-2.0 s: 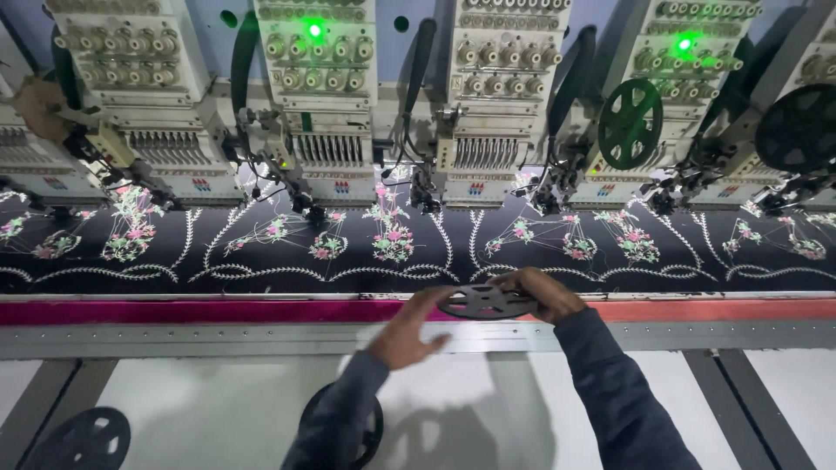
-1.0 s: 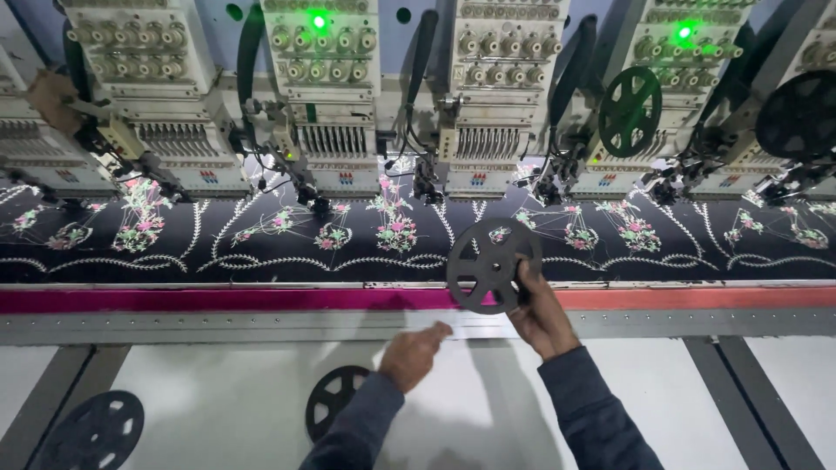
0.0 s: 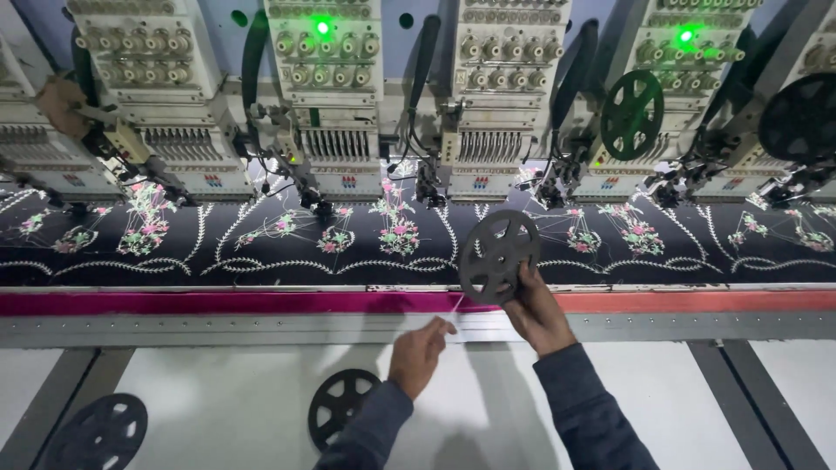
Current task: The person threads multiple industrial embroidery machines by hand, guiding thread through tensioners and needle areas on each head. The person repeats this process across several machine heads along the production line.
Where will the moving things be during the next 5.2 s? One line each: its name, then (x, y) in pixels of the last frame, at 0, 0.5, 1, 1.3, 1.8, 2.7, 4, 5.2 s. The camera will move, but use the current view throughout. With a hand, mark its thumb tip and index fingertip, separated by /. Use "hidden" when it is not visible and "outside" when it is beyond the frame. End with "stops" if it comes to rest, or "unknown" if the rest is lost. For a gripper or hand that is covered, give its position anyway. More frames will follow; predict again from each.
black spoked sequin reel: (499, 257) (488, 261) (474, 276) (477, 263) (446, 267) (422, 111) (426, 113) (431, 113)
left hand: (438, 332)/(453, 335) (459, 331)/(448, 297) (448, 298)/(449, 291) (448, 324)/(453, 329) (442, 261)/(447, 259) (410, 102)/(408, 99) (423, 99)/(427, 109) (422, 104)/(420, 98)
right hand: (524, 263)/(507, 241) (507, 272)/(495, 259) (499, 260)/(492, 260) (498, 258)/(489, 249) (468, 261)/(450, 267) (434, 98)/(441, 104) (436, 109)/(434, 103) (439, 101)/(436, 96)

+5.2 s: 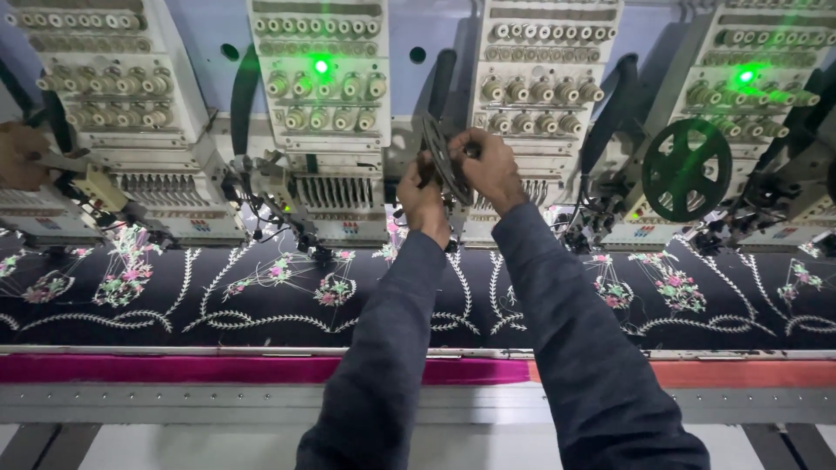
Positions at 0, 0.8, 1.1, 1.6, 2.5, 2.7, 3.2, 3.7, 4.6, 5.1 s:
black spoked sequin reel: (444, 158) (468, 154) (463, 147) (465, 158) stops
left hand: (435, 156)/(433, 149) (459, 148)/(460, 142) (456, 150)/(449, 146) (467, 216)/(476, 213) (458, 261)/(458, 256) (455, 264)/(455, 261) (454, 288)/(452, 282) (446, 307)/(446, 301) (441, 312)/(441, 309) (424, 284)/(423, 278)
right hand: (455, 152)/(451, 146) (456, 149)/(471, 118) (447, 139)/(465, 111) (465, 124)/(481, 116) (448, 289)/(454, 269) (442, 294)/(453, 273) (441, 298)/(444, 294) (436, 317)/(437, 313) (444, 323)/(441, 318) (453, 302)/(452, 298)

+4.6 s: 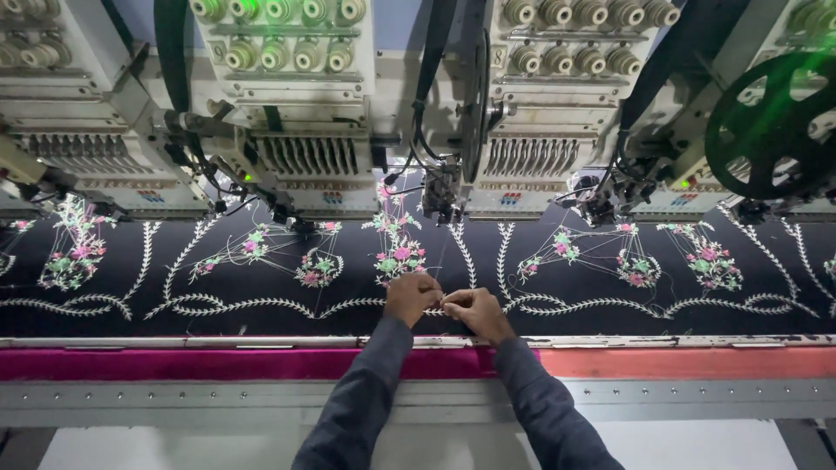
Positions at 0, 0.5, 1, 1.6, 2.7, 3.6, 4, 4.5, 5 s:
left hand: (440, 291)/(440, 287) (421, 260)/(419, 253) (416, 227)/(410, 226) (420, 216)/(416, 216) (420, 213)/(418, 214) (425, 217)/(422, 215) stops
right hand: (443, 306)/(441, 299) (455, 282)/(454, 276) (456, 265)/(454, 261) (452, 244)/(451, 240) (450, 244)/(450, 240) (451, 237)/(452, 239) (440, 226)/(435, 231) (435, 223)/(436, 232) (433, 223)/(433, 231)

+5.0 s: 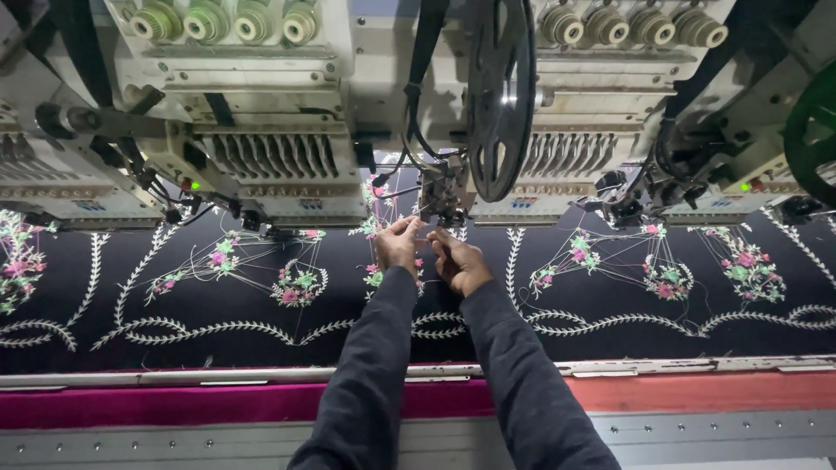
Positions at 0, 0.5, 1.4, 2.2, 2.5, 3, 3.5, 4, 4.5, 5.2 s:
left hand: (427, 219)/(421, 217) (433, 219)/(426, 215) (432, 223)/(416, 213) (436, 223)/(422, 215) (437, 223)/(422, 216) (438, 222)/(419, 216) (437, 240)/(435, 224) (440, 244)/(445, 223) stops
right hand: (432, 227)/(433, 235) (433, 224)/(437, 233) (434, 224)/(437, 233) (446, 240)/(451, 229) (446, 246)/(460, 218) (442, 251)/(456, 219) (442, 247)/(449, 218) (445, 246)/(451, 220) (441, 248)/(450, 217) (447, 253)/(464, 216)

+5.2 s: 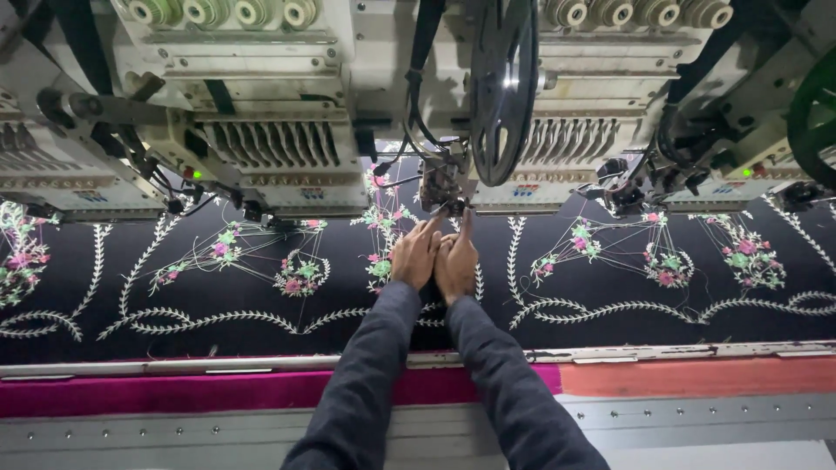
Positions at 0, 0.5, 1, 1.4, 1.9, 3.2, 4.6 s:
left hand: (440, 236)/(445, 215) (440, 235)/(443, 212) (441, 238)/(444, 210) (441, 249)/(438, 233) (415, 305)/(430, 294) outside outside/(177, 456)
right hand: (446, 244)/(463, 206) (458, 243)/(462, 222) (452, 251)/(454, 218) (451, 254)/(447, 240) (433, 301)/(433, 283) outside outside/(323, 465)

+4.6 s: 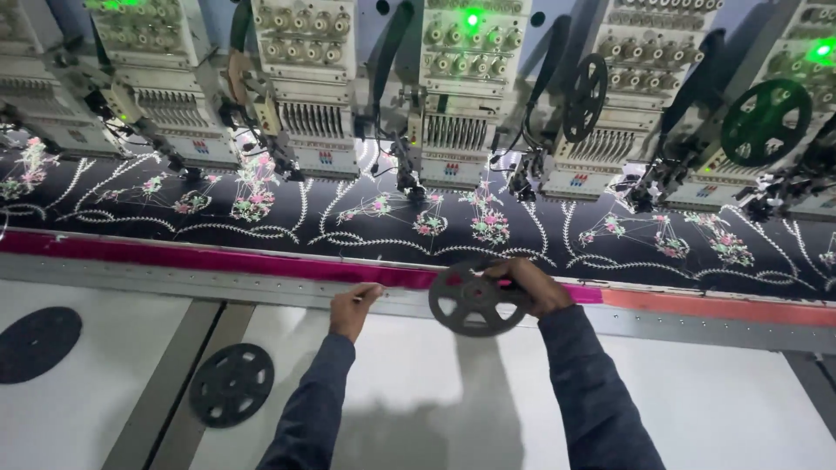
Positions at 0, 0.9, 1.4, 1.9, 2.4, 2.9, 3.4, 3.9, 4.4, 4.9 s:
black spoked sequin reel: (478, 296) (450, 272) (478, 229) (461, 251) (475, 232) (482, 233) (438, 245) (391, 209) (377, 183) (368, 124)
left hand: (382, 289)/(381, 288) (417, 279)/(416, 274) (437, 330)/(446, 314) (422, 273)/(429, 270) (426, 284)/(439, 289) (441, 280)/(438, 255) (420, 266)/(429, 252) (375, 218)/(374, 215) (357, 192)/(361, 190) (351, 124)/(361, 133)
right hand: (455, 271)/(480, 278) (461, 251)/(459, 242) (507, 232)/(499, 231) (482, 267)/(485, 234) (488, 238)/(477, 238) (486, 237)/(472, 230) (454, 244)/(450, 239) (409, 207)/(416, 209) (411, 179)/(417, 172) (400, 107)/(390, 91)

